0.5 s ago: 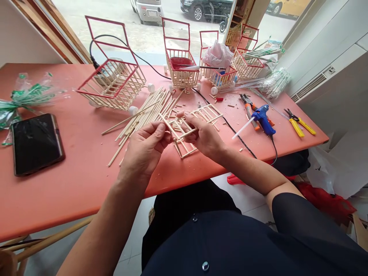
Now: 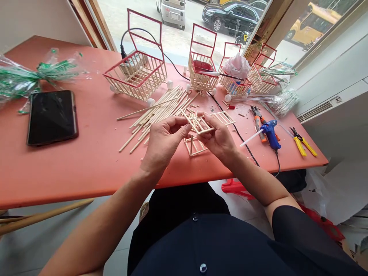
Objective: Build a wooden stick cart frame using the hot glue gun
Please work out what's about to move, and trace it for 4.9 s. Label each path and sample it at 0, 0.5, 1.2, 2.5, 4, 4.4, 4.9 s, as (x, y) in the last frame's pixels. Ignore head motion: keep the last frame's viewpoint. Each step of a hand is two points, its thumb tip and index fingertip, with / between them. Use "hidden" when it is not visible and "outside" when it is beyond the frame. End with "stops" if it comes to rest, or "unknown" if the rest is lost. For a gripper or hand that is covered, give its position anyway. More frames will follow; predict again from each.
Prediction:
left hand: (200, 124)/(193, 123) (203, 123)/(194, 126) (202, 123)/(193, 126) (195, 124)/(192, 125) (193, 140)/(194, 140) (195, 141)/(197, 142) (196, 141)/(197, 144)

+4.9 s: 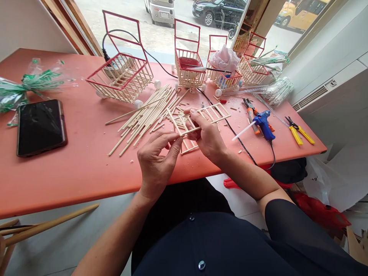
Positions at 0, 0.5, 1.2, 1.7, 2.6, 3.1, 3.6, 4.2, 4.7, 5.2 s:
left hand: (182, 137)/(184, 140) (184, 136)/(184, 139) (184, 135)/(184, 140) (183, 136)/(185, 141) (178, 117)/(174, 125) (179, 120)/(175, 128) (179, 121)/(182, 128) (180, 119)/(181, 129) (184, 123)/(182, 126) (178, 120)/(177, 126)

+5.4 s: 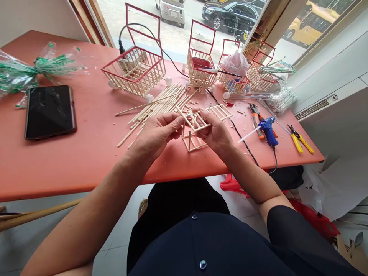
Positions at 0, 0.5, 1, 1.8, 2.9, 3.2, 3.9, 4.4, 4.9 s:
blue hot glue gun: (267, 127) (267, 127) (267, 127) (270, 129) (306, 116) (248, 131) (233, 129) stops
left hand: (193, 116)/(190, 124) (192, 113)/(188, 121) (189, 116)/(185, 119) stops
right hand: (196, 109)/(194, 111) (196, 108)/(193, 112) (196, 103)/(191, 112) (259, 130)/(266, 120) (297, 125)/(280, 127) (247, 145)/(240, 150) (229, 141)/(231, 144) (227, 140)/(235, 147) (228, 142)/(222, 143)

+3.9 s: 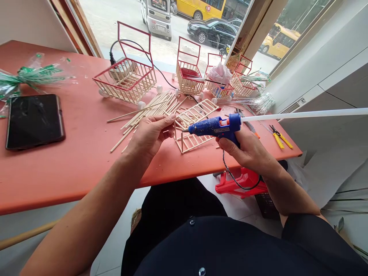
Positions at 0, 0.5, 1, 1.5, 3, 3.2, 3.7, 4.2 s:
blue hot glue gun: (220, 128) (218, 128) (217, 129) (218, 129) (217, 131) (216, 131) (213, 140) (264, 124)
right hand: (217, 138)/(220, 141) (216, 138)/(223, 144) (216, 139)/(211, 141) (215, 139)/(222, 144) (215, 142)/(216, 142) (215, 142)/(221, 145) (213, 148)/(218, 152) (257, 140)/(256, 133)

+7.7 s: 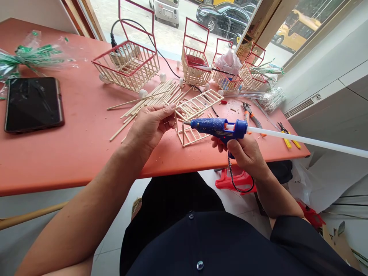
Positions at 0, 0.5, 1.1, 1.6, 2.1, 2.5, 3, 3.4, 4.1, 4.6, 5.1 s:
blue hot glue gun: (223, 130) (222, 131) (220, 135) (209, 152) (245, 135) (266, 126) (258, 124) stops
right hand: (226, 138)/(217, 149) (226, 140)/(215, 150) (225, 144)/(213, 152) (212, 160)/(207, 151) (242, 145)/(244, 134) (260, 128)/(267, 125) (256, 128)/(264, 122) (186, 137)/(189, 130) (178, 130)/(182, 136) stops

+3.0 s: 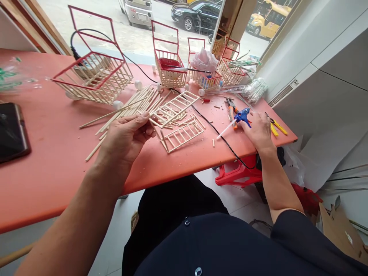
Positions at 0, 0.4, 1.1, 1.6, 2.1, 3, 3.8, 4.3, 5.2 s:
ladder-shaped wooden stick frame: (175, 109) (175, 108) (174, 110) (175, 111) (174, 112) (183, 112) (191, 114) (191, 113) (191, 108)
left hand: (156, 113)/(152, 117) (155, 112)/(152, 118) (150, 114)/(152, 121) (153, 113)/(152, 121) (150, 114)/(152, 120) (165, 116)/(162, 123) (177, 120)/(169, 133) (175, 119)/(168, 133) (174, 120)/(169, 129)
right hand: (242, 121)/(248, 114) (166, 143)/(170, 135) (156, 137)/(163, 142) (155, 137)/(163, 144) (154, 138)/(162, 144) (168, 138)/(170, 143) (177, 142)/(176, 146) (187, 141)/(187, 128) (177, 136)/(171, 131)

